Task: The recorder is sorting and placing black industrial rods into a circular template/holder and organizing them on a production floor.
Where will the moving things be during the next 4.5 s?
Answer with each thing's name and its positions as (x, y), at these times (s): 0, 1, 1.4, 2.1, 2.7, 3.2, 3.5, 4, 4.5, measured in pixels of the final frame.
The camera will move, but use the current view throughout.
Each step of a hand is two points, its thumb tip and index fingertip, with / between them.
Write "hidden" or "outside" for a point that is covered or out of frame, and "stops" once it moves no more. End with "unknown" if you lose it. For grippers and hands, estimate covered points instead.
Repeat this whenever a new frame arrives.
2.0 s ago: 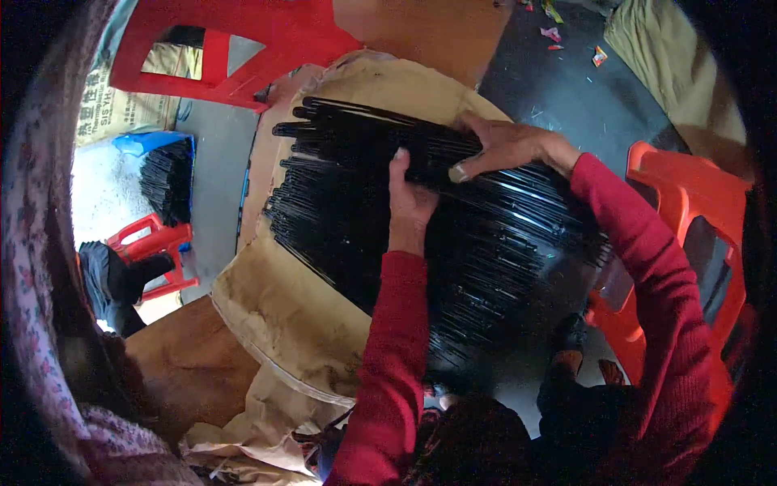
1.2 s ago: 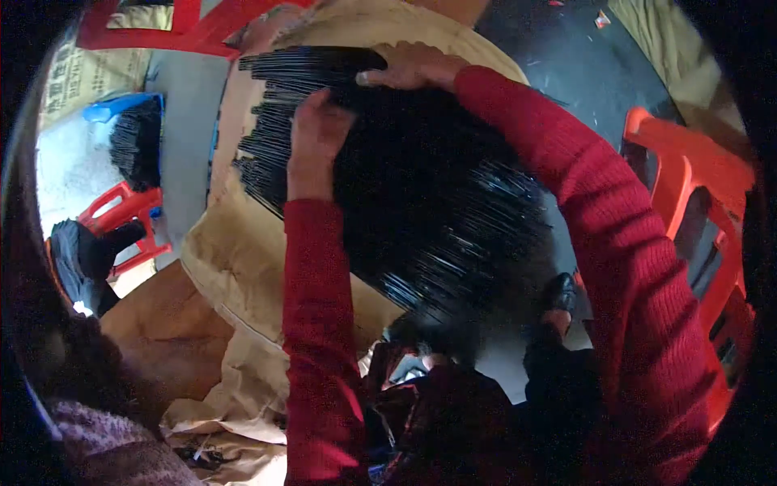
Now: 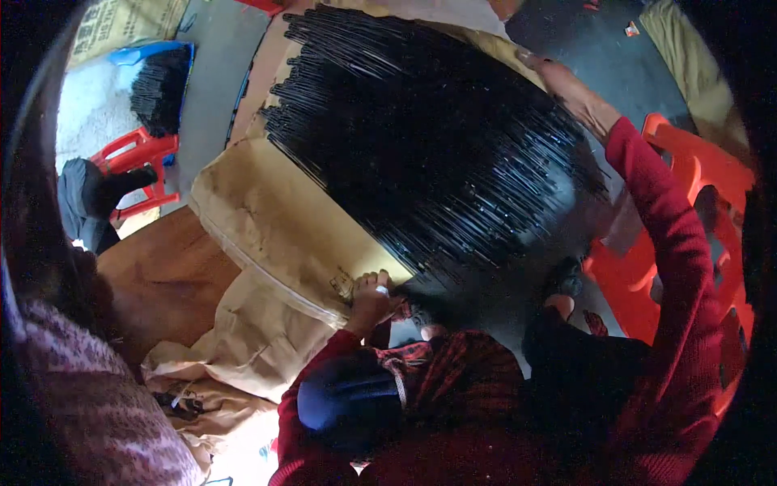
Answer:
large pile of black rods: (425, 136) (425, 136) (435, 138) (437, 125) (416, 128) (422, 122) (433, 126) (435, 140) (435, 140)
brown paper sack: (297, 225) (314, 241) (298, 244) (309, 234) (282, 214) stops
left hand: (400, 296)/(387, 279) (380, 306)/(401, 307) (359, 298)/(359, 289) (350, 343)/(354, 340) (440, 172)/(438, 134) (440, 157)/(433, 127) (419, 119)/(403, 92) (422, 47)/(422, 23) (425, 99)/(444, 48)
right hand: (518, 58)/(511, 63) (556, 65)/(536, 72) (540, 85)/(524, 94) (567, 83)/(557, 90) (436, 83)/(440, 33) (502, 116)/(494, 90) (513, 125)/(498, 92) (600, 100)/(599, 102) (588, 211)/(592, 210)

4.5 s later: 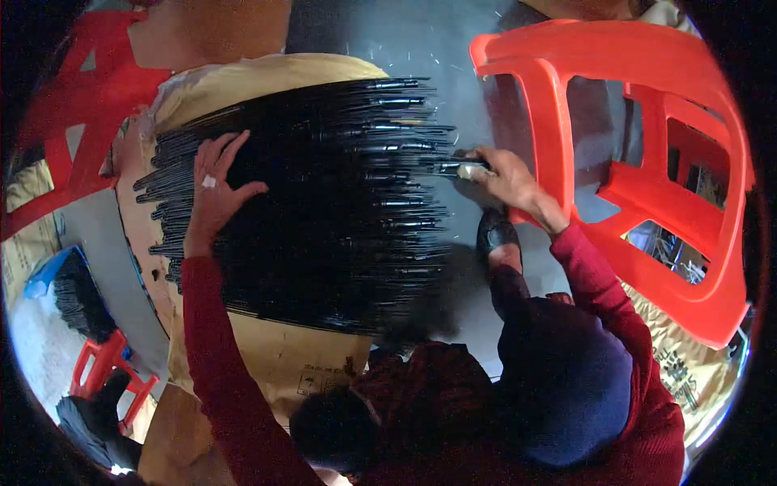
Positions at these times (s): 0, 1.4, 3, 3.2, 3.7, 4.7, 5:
large pile of black rods: (303, 204) (303, 204) (303, 204) (287, 202) (292, 195) (286, 210) (280, 212)
brown paper sack: (285, 352) (285, 352) (285, 352) (285, 352) (285, 352) (247, 370) (246, 368)
small bunch of black rods: (443, 166) (536, 245) hidden hidden hidden hidden hidden
left hand: (262, 190)/(245, 134) (258, 171)/(260, 147) (272, 295)/(258, 297) (270, 281)/(247, 283) (331, 316)/(331, 307) (370, 341)/(350, 325) (349, 345)/(338, 327)
right hand: (467, 171)/(472, 164) (645, 311)/(641, 314) (456, 126)/(442, 117) (434, 162)/(433, 142) (433, 160)/(431, 145) (293, 83)/(306, 55) (267, 91)/(280, 81)

